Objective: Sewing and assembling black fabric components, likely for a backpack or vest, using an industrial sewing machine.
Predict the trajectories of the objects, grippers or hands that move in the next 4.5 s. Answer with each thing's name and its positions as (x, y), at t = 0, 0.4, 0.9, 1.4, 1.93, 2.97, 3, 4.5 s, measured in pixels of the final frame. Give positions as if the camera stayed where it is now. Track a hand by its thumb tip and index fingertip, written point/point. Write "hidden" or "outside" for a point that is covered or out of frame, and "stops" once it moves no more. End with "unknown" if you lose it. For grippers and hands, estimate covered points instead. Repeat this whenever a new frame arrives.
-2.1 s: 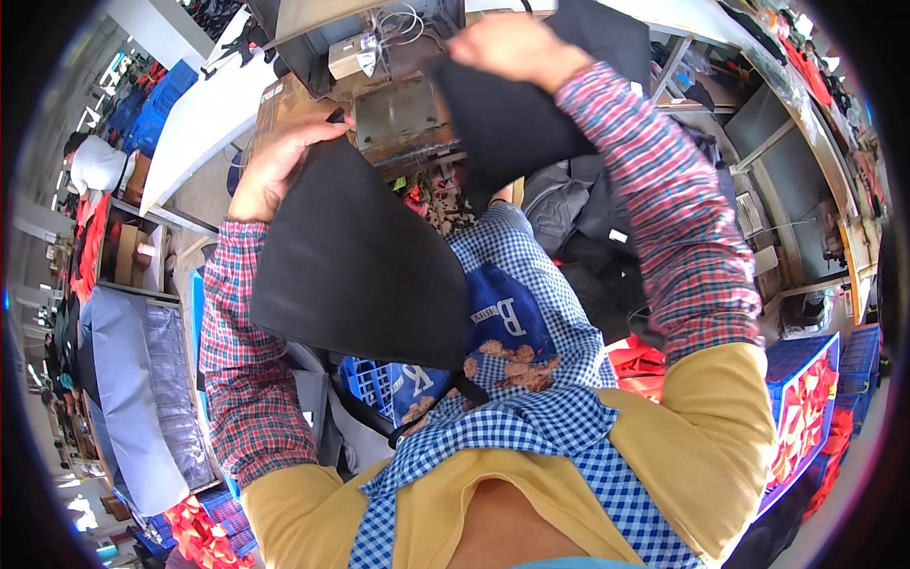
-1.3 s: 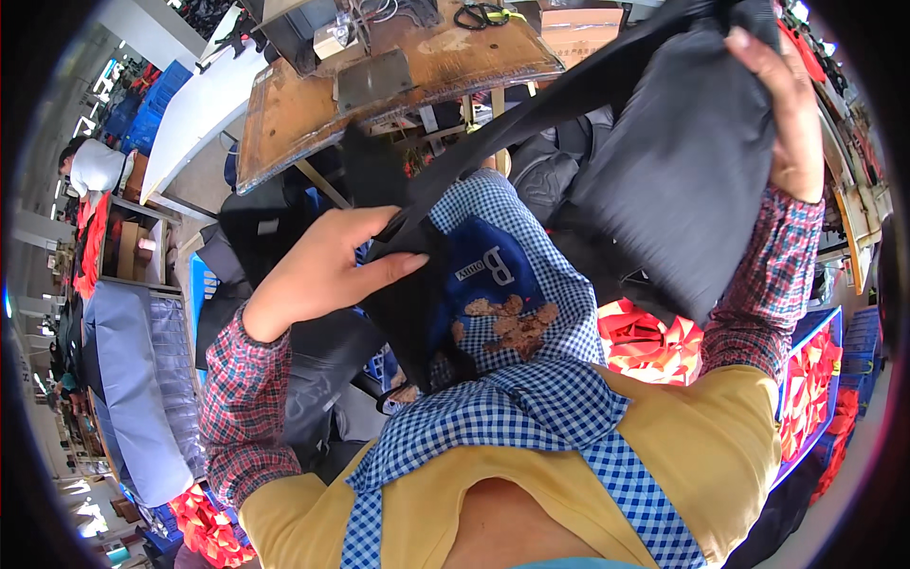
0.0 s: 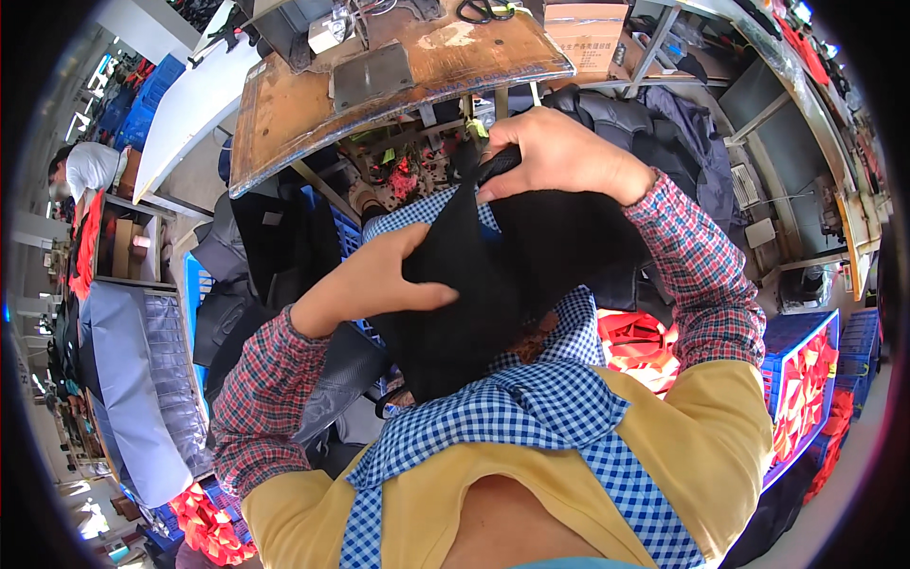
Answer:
black mesh fabric panel: (569, 242) (505, 192) (458, 103) (445, 73) (450, 72) (468, 66) (466, 68) hidden
black mesh fabric panel: (452, 306) (316, 298) (274, 193) (282, 181) (272, 175) (251, 190) (251, 193) (337, 222)
left hand: (447, 291)/(448, 246) (324, 161)/(337, 154) (317, 100)/(328, 98) (311, 87)/(323, 84) (300, 75)/(312, 63) (271, 80)/(285, 77) (271, 85)/(286, 81) (337, 166)/(344, 149)
right hand: (487, 197)/(508, 159) (419, 146)/(449, 114) (377, 74)/(407, 60) (372, 55)/(392, 50) (371, 53)/(389, 47) (394, 30)/(418, 24) (396, 32)/(418, 25) (524, 52)/(523, 12)

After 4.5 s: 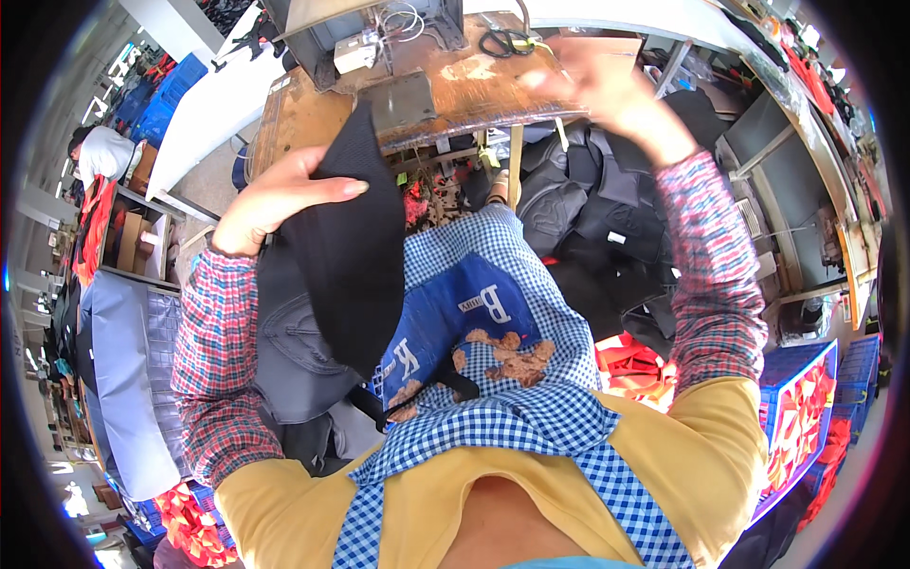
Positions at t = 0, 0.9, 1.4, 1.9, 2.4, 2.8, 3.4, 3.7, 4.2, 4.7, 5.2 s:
black mesh fabric panel: (353, 242) (576, 284) (628, 240) (598, 328) (588, 323) (545, 265) (479, 144) (474, 121) (471, 110) stops
black mesh fabric panel: hidden (379, 392) (426, 369) (452, 361) (421, 365) (352, 321) (317, 223) (322, 204) (324, 190) stops
left hand: (357, 189)/(363, 172) (439, 319)/(442, 297) (496, 308)/(515, 293) (498, 312)/(521, 305) (466, 328)/(497, 310) (416, 231)/(416, 205) (358, 129)/(379, 111) (359, 116)/(384, 96) (359, 103)/(380, 79) stops
right hand: (539, 90)/(540, 49) (573, 227)/(575, 138) (629, 270)/(646, 253) (607, 300)/(597, 270) (550, 308)/(545, 277) (472, 226)/(483, 199) (405, 111)/(421, 100) (401, 93)/(416, 87) (399, 82)/(405, 72) stops

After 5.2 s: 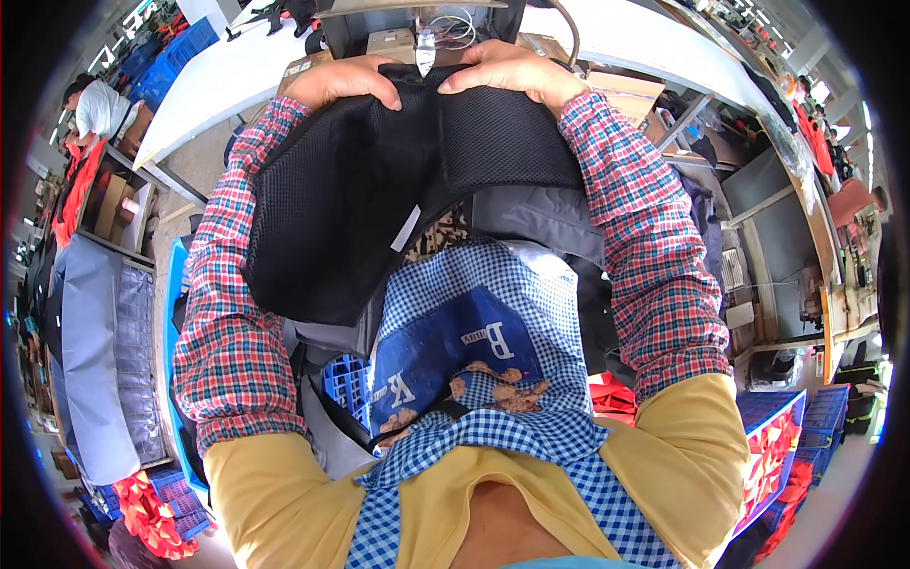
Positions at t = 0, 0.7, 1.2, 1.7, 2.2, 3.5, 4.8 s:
black mesh fabric panel: (509, 139) (524, 153) hidden hidden hidden hidden hidden
black mesh fabric panel: (341, 196) (343, 245) (446, 338) (594, 404) (552, 320) (529, 221) (513, 140)
black mesh fabric panel: hidden hidden hidden hidden (441, 442) (360, 318) (348, 221)
left hand: (398, 104)/(412, 82) (377, 130)/(390, 109) (502, 217)/(516, 199) (481, 453)/(474, 406) (538, 398)/(578, 360) (401, 120)/(408, 146) (393, 83)/(399, 66)
right hand: (444, 93)/(447, 83) (470, 94)/(476, 79) (520, 281)/(491, 222) (705, 202)/(705, 180) (583, 394)/(593, 346) (486, 115)/(505, 125) (468, 54)/(478, 69)

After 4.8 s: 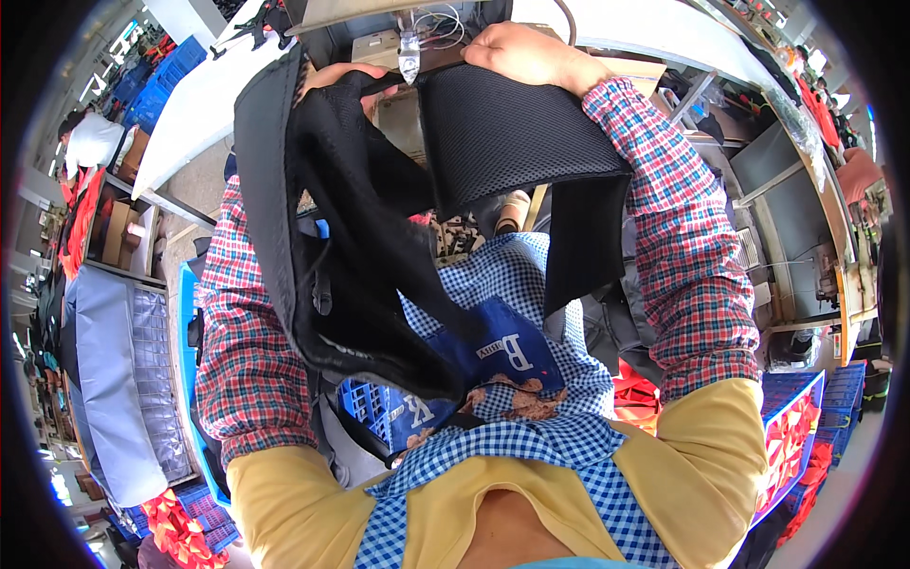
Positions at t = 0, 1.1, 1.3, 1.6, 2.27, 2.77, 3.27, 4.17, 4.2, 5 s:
black mesh fabric panel: (515, 139) (516, 146) (515, 149) (516, 163) hidden hidden hidden hidden hidden hidden
black mesh fabric panel: (348, 242) (362, 265) (364, 265) (372, 274) (587, 372) (673, 325) (656, 332) (599, 340) (585, 328) (516, 141)
black mesh fabric panel: hidden hidden hidden hidden (438, 451) (493, 460) (507, 434) (403, 434) (393, 420) (341, 221)
left hand: (381, 92)/(385, 73) (360, 87)/(377, 78) (364, 76)/(383, 82) (372, 77)/(391, 90) (559, 261)/(551, 224) (562, 378)/(543, 334) (589, 338)/(566, 301) (451, 271)/(445, 265) (437, 254)/(430, 254) (358, 116)/(384, 85)
right hand: (458, 52)/(471, 66) (472, 50)/(483, 61) (469, 57)/(480, 67) (470, 68)/(480, 76) (554, 294)/(553, 254) (770, 206)/(776, 179) (684, 293)/(701, 274) (602, 242)/(618, 241) (589, 230)/(605, 228) (490, 65)/(498, 75)

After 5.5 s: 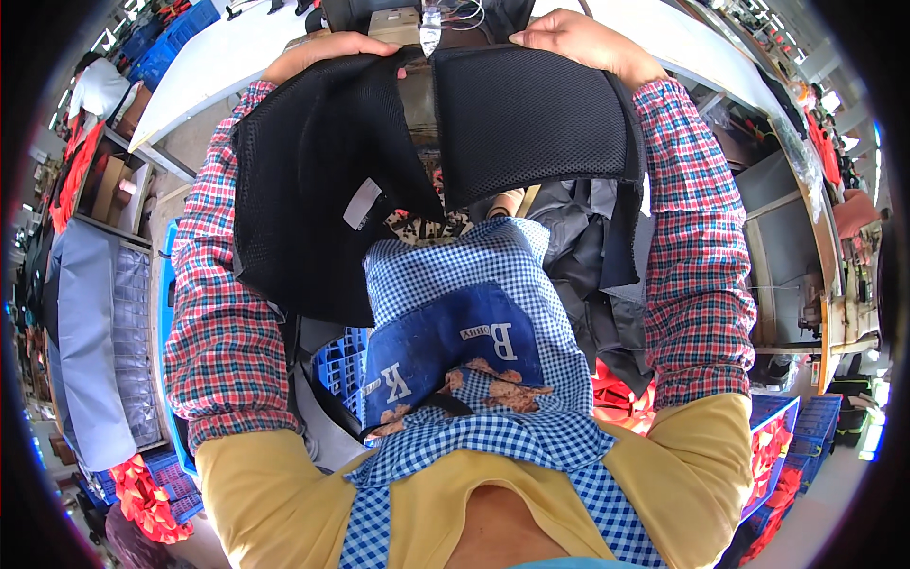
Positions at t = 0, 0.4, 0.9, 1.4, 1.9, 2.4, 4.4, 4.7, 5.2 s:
black mesh fabric panel: (320, 185) (332, 174) (328, 176) (317, 191) (318, 195) (317, 196) (739, 388) (691, 387) (657, 400)
black mesh fabric panel: hidden hidden hidden hidden hidden hidden (463, 379) (485, 398) (469, 408)
left hand: (372, 71)/(397, 58) (374, 65)/(398, 53) (381, 50)/(390, 59) (383, 43)/(395, 71) (393, 41)/(409, 67) (392, 44)/(401, 67) (580, 310)/(534, 317) (586, 377)/(552, 368) (526, 399)/(513, 366)
right hand: (514, 38)/(516, 49) (511, 36)/(515, 46) (514, 37)/(518, 47) (530, 38)/(532, 47) (527, 43)/(536, 59) (525, 43)/(531, 55) (687, 343)/(678, 344) (636, 370)/(654, 292) (592, 359)/(606, 327)

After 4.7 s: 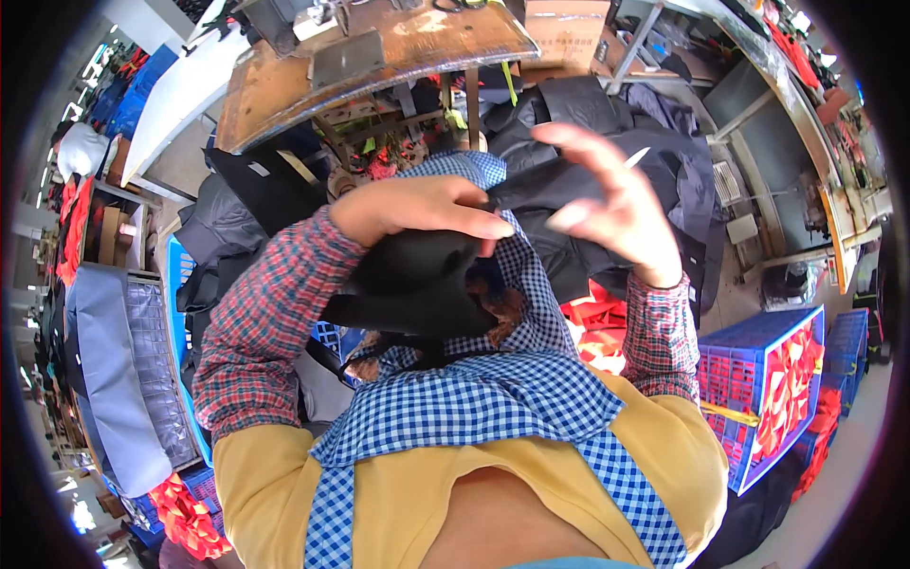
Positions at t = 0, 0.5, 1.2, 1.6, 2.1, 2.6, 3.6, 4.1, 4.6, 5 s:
black mesh fabric panel: (597, 192) (583, 235) (534, 313) (469, 170) (436, 90) (436, 69) (427, 57) (435, 46) (567, 33) hidden
black mesh fabric panel: (412, 282) (387, 284) (364, 337) (288, 237) (282, 177) (299, 181) (308, 178) (294, 167) (290, 182) (429, 268)
left hand: (506, 237)/(487, 251) (438, 263)/(429, 242) (372, 383)/(395, 328) (327, 148)/(330, 150) (301, 72)/(316, 58) (304, 45)/(316, 45) (303, 45)/(318, 31) (295, 31)/(307, 32) (288, 49)/(306, 55) (488, 143)/(523, 142)
right hand: (557, 217)/(553, 137) (509, 219)/(521, 189) (500, 331)/(517, 260) (411, 112)/(449, 97) (376, 28)/(402, 30) (377, 14)/(399, 20) (380, 0)/(400, 4) outside outside (494, 285)/(473, 218)

